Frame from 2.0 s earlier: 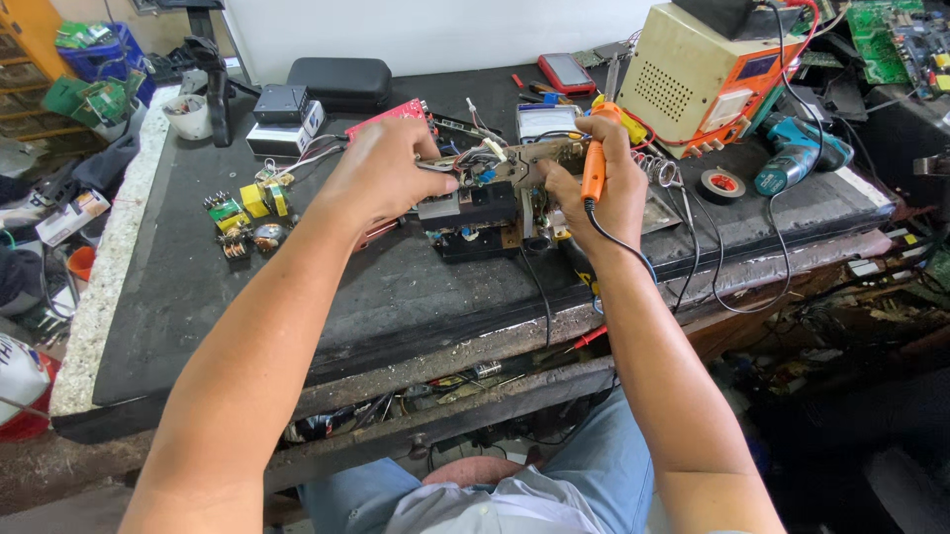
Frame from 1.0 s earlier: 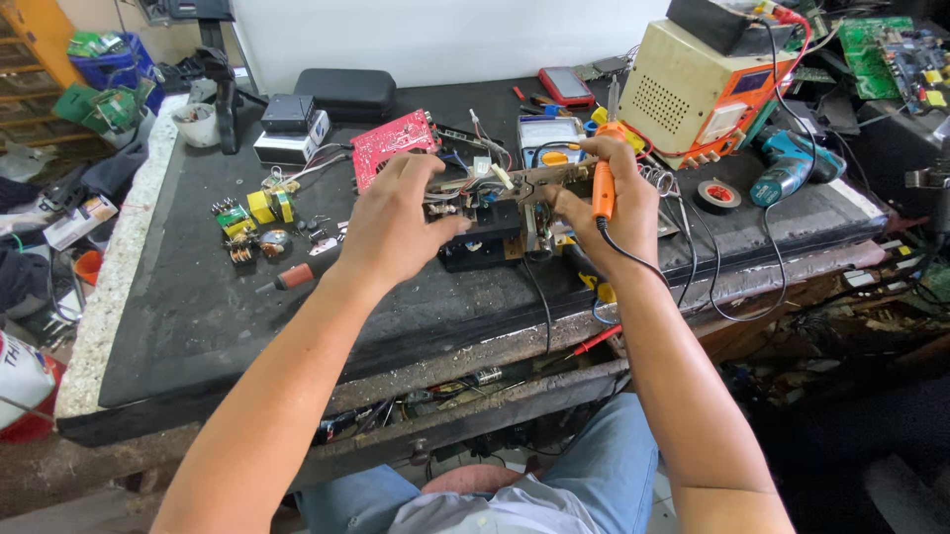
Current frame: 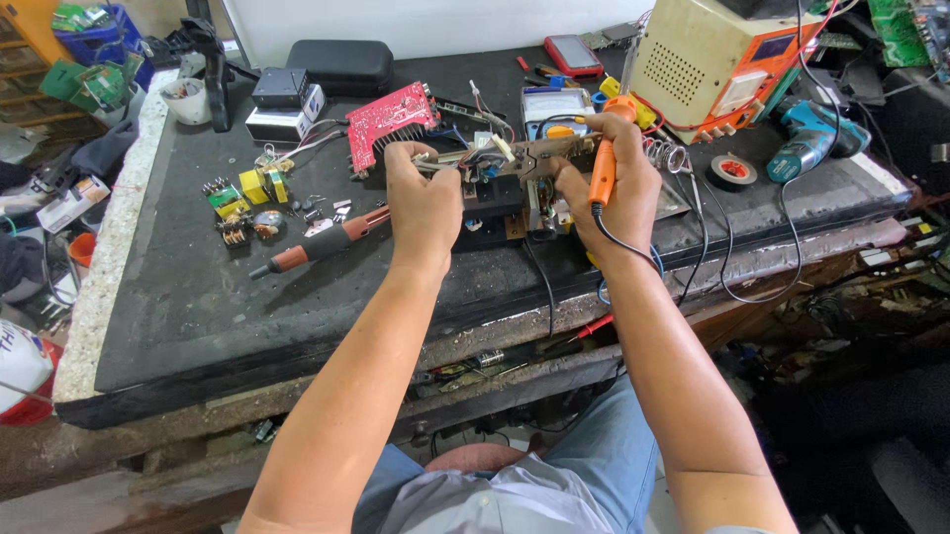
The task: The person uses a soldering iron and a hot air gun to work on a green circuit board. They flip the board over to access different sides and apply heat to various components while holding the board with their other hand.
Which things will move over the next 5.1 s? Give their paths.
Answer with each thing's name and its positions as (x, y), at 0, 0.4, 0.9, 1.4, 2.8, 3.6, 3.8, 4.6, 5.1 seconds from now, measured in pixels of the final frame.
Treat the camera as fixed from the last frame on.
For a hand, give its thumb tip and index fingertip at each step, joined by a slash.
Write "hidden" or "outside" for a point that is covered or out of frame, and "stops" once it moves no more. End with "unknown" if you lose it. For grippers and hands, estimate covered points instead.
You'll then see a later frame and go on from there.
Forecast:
left hand: (447, 184)/(433, 157) (442, 188)/(432, 158) (458, 189)/(425, 139) (453, 177)/(433, 165) (449, 161)/(435, 135) (455, 168)/(424, 149) (448, 169)/(422, 149) (449, 182)/(429, 149) (442, 178)/(429, 159)

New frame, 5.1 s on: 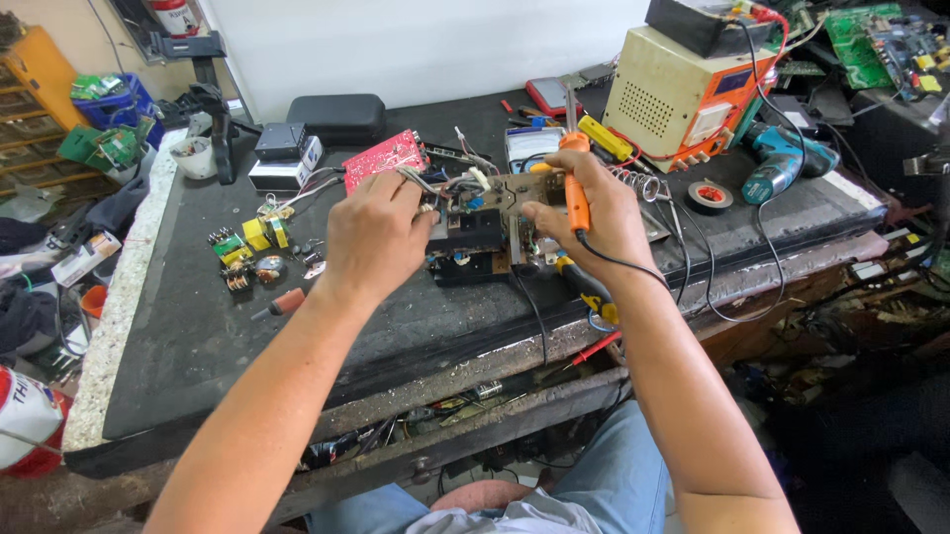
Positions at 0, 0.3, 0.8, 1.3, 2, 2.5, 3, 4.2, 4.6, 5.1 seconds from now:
orange soldering iron: (574, 159) (582, 191) (591, 293) (588, 299) (571, 317) (569, 320) (567, 317) (558, 317) (557, 319) (563, 313)
green circuit board: (484, 220) (484, 240) (488, 290) stops
left hand: (428, 218)/(415, 202) (436, 257)/(437, 289) (435, 341)/(447, 330) (468, 356)/(467, 342) (463, 349)/(467, 334) (465, 373)/(472, 351) (466, 368)/(475, 355) (461, 366)/(461, 366) (461, 360)/(474, 366) (464, 368)/(474, 363)
right hand: (530, 212)/(550, 157) (550, 252)/(557, 193) (564, 332)/(566, 320) (563, 333)/(560, 315) (582, 321)/(571, 303) (578, 312)/(574, 308) (571, 308)/(569, 303) (557, 309)/(557, 306) (555, 311)/(553, 302) (564, 301)/(560, 294)

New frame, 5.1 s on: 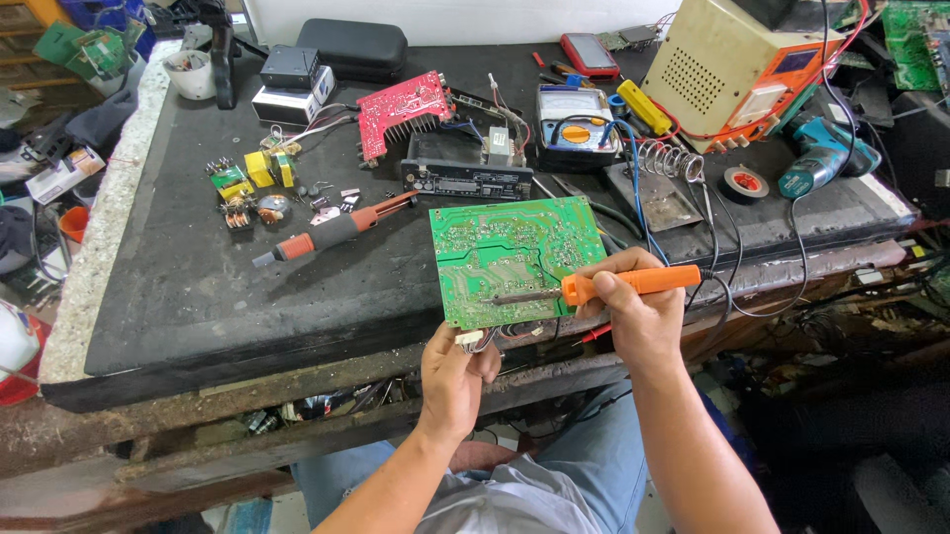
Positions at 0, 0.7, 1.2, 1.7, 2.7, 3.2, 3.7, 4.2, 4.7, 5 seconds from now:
orange soldering iron: (592, 288) (588, 288) (585, 289) (588, 288) (675, 286) (595, 293) (489, 340) (593, 301) (656, 255) (623, 275)
green circuit board: (517, 261) (517, 262) (517, 262) (516, 262) (517, 258) (517, 258) (521, 260) (543, 237) (541, 207) (536, 223)
left hand: (476, 333)/(487, 329) (481, 323)/(479, 344) (481, 325)/(485, 335) (483, 319)/(487, 307) (322, 194)/(308, 203) (423, 313)/(424, 316) (467, 326)/(477, 315) (503, 292)/(521, 274) (517, 255)/(538, 226) (510, 272)/(520, 253)
right hand: (597, 275)/(590, 267) (594, 277)/(589, 271) (588, 277)/(584, 270) (588, 276)/(584, 271) (690, 281)/(683, 273) (586, 339)/(590, 288) (473, 374)/(471, 365) (533, 332)/(549, 332) (585, 284)/(618, 276) (562, 308)/(586, 300)

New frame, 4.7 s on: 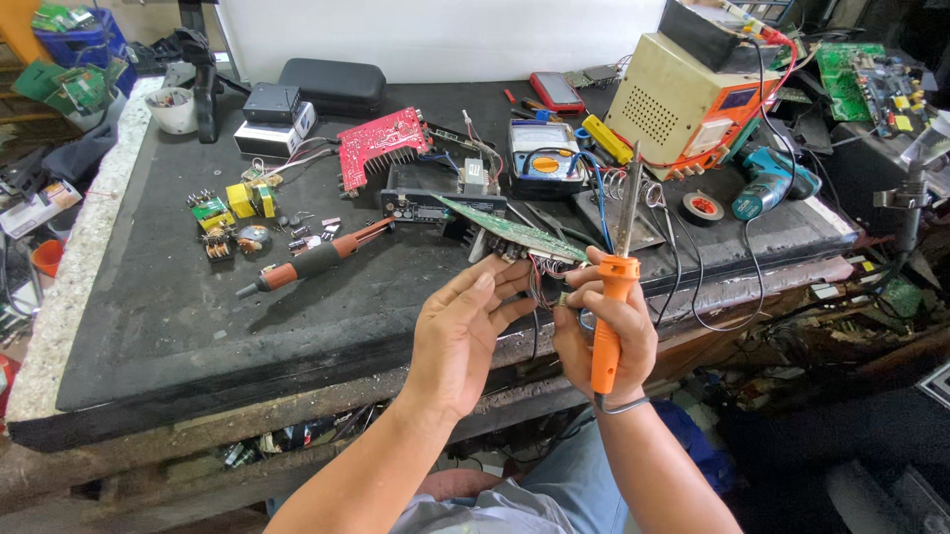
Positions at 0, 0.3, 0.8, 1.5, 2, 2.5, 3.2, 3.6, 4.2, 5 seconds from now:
orange soldering iron: (617, 276) (589, 295) (603, 247) (504, 126) (495, 115) (493, 118) (500, 120) (504, 128) (506, 129) (570, 126)
green circuit board: (512, 234) (509, 249) (497, 242) (457, 205) (461, 203) (464, 205) (462, 203) (463, 207) (456, 209) (482, 219)
left hand: (492, 279)/(511, 252) (486, 295)/(496, 278) (484, 287)/(494, 252) (419, 216)/(402, 181) (432, 185)/(418, 156) (433, 171)/(420, 172) (431, 157)/(410, 168) (390, 146)/(410, 164) (317, 214)/(308, 209) (438, 212)/(419, 205)
right hand: (556, 305)/(584, 296) (536, 329)/(556, 319) (550, 281)/(570, 259) (493, 168)/(484, 135) (484, 158)/(472, 123) (476, 159)/(471, 126) (484, 162)/(480, 130) (491, 168)/(483, 139) (491, 177)/(484, 145) (530, 179)/(545, 128)

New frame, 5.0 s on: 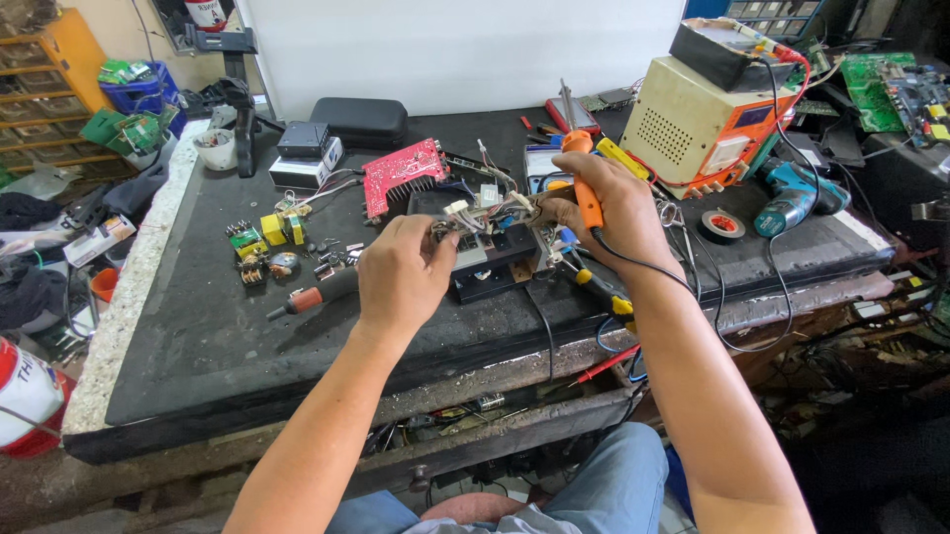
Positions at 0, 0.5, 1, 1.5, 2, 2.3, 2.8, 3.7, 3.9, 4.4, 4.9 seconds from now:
orange soldering iron: (579, 154) (572, 221) (570, 323) (609, 335) (603, 345) (599, 343) (594, 341) (590, 332) stops
green circuit board: (497, 245) (486, 261) (499, 309) (504, 305) stops
left hand: (454, 239)/(437, 232) (416, 262)/(417, 246) (474, 367)/(475, 362) (496, 363)/(494, 351) (487, 359)/(490, 345) (488, 363)/(487, 346) (494, 360)/(489, 343) (489, 367)/(486, 350) (488, 363)/(486, 344) (487, 378)/(500, 359) (483, 359)/(503, 366)
right hand: (542, 205)/(555, 157) (549, 253)/(546, 226) (556, 348)/(547, 336) (593, 361)/(584, 337) (604, 336)/(605, 332) (596, 336)/(597, 331) (592, 332)/(593, 324) (591, 335)/(586, 316) stops

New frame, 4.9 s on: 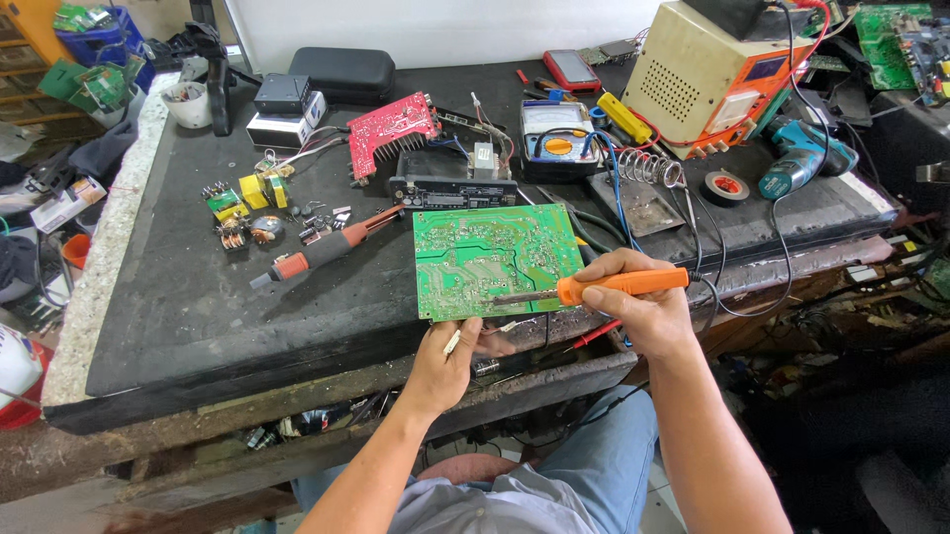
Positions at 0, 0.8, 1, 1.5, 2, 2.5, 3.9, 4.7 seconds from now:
orange soldering iron: (585, 289) (582, 286) (578, 288) (585, 276) (584, 261) (561, 260) (567, 271) (609, 281)
small black capacitor: hidden hidden hidden hidden hidden hidden (375, 294) (291, 218)
left hand: (476, 322)/(496, 329) (473, 325)/(492, 342) (481, 346)/(487, 323) (455, 326)/(470, 323) (483, 328)/(481, 327) (495, 332)/(505, 327) (375, 295)/(369, 291) (286, 226)/(282, 216)
right hand: (586, 293)/(585, 272) (578, 282)/(577, 268) (574, 302)/(575, 270) (551, 328)/(565, 283) (546, 314)/(564, 269) (535, 312)/(544, 268) (553, 311)/(544, 276) (568, 318)/(586, 286)

